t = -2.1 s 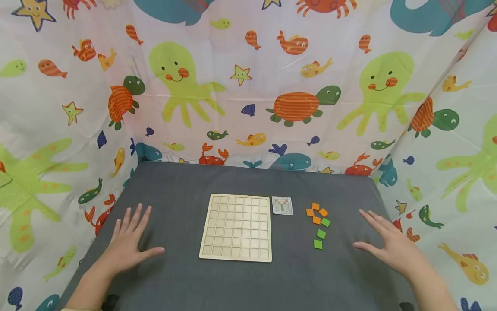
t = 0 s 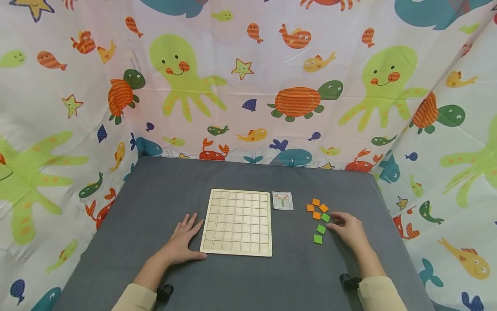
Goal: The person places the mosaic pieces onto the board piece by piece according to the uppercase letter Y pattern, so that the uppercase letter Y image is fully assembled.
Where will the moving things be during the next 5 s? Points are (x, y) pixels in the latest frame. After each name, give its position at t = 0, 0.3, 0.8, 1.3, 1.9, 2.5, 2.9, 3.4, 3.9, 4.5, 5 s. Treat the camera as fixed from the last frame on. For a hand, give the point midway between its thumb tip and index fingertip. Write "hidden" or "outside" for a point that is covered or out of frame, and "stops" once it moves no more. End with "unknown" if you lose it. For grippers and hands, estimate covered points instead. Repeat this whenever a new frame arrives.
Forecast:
green square tile: (325, 218) (325, 218) (325, 218) (328, 215) (314, 208) (291, 210) (274, 216) (254, 224) (242, 233) (237, 235) (237, 236)
right hand: (329, 218) (327, 218) (326, 217) (328, 214) (315, 209) (292, 211) (275, 217) (255, 224) (245, 232) (239, 234) (239, 236)

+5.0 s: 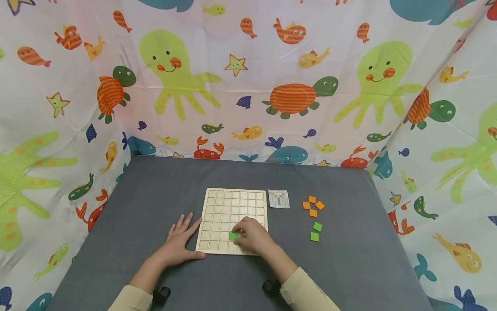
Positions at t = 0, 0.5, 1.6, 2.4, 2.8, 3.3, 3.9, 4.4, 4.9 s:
green square tile: (318, 226) (318, 226) (318, 226) (318, 226) (318, 226) (318, 226) (318, 226) (316, 221) (304, 217)
right hand: (235, 236) (244, 227) (292, 216) (317, 220) (324, 223) (322, 226) (320, 225) (318, 221) (305, 216)

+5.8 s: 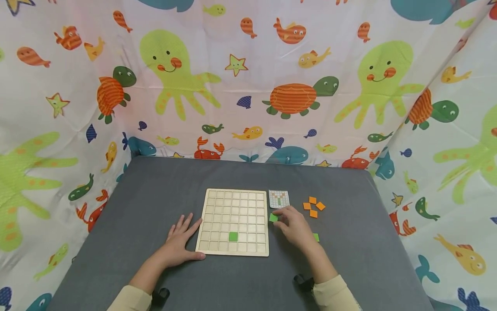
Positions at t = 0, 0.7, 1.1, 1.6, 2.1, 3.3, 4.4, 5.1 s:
green square tile: (273, 218) (257, 220) (251, 220) (243, 223) (235, 225) stops
right hand: (275, 218) (259, 220) (253, 220) (245, 223) (237, 224) (236, 226) (267, 219) (299, 223)

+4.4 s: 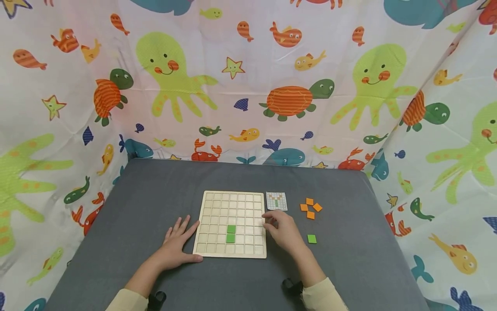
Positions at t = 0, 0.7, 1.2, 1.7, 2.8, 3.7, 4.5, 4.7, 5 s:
green square tile: (311, 238) (311, 238) (311, 238) (312, 238) (302, 229) (278, 223) (256, 219) (248, 219) (240, 220)
right hand: (264, 220) (297, 225) (312, 231) (312, 236) (303, 230) (280, 224) (257, 220) (249, 219) (241, 220)

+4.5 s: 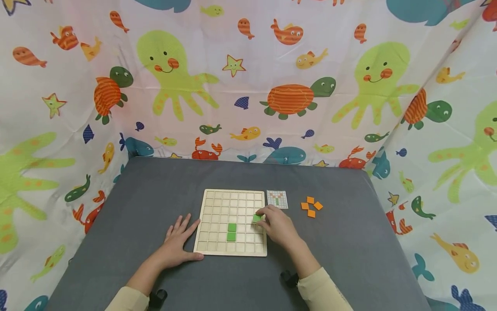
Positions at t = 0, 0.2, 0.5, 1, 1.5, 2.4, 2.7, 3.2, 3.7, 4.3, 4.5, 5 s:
green square tile: (256, 218) (249, 218) (240, 218) (234, 218) stops
right hand: (258, 219) (250, 218) (242, 218) (235, 217) (234, 217) (234, 217) (234, 216) (246, 210) (268, 204) (287, 203) (295, 202) (314, 203)

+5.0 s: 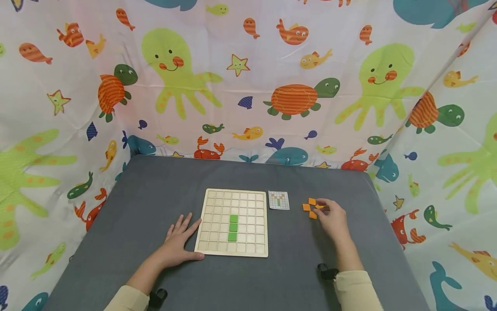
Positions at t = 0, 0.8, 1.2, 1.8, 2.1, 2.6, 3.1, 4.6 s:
orange square tile: (319, 206) (320, 207) (320, 207) (322, 206) (320, 204) (307, 201) (292, 203) (250, 202)
right hand: (316, 204) (322, 207) (321, 207) (324, 206) (321, 205) (309, 202) (294, 204) (252, 203)

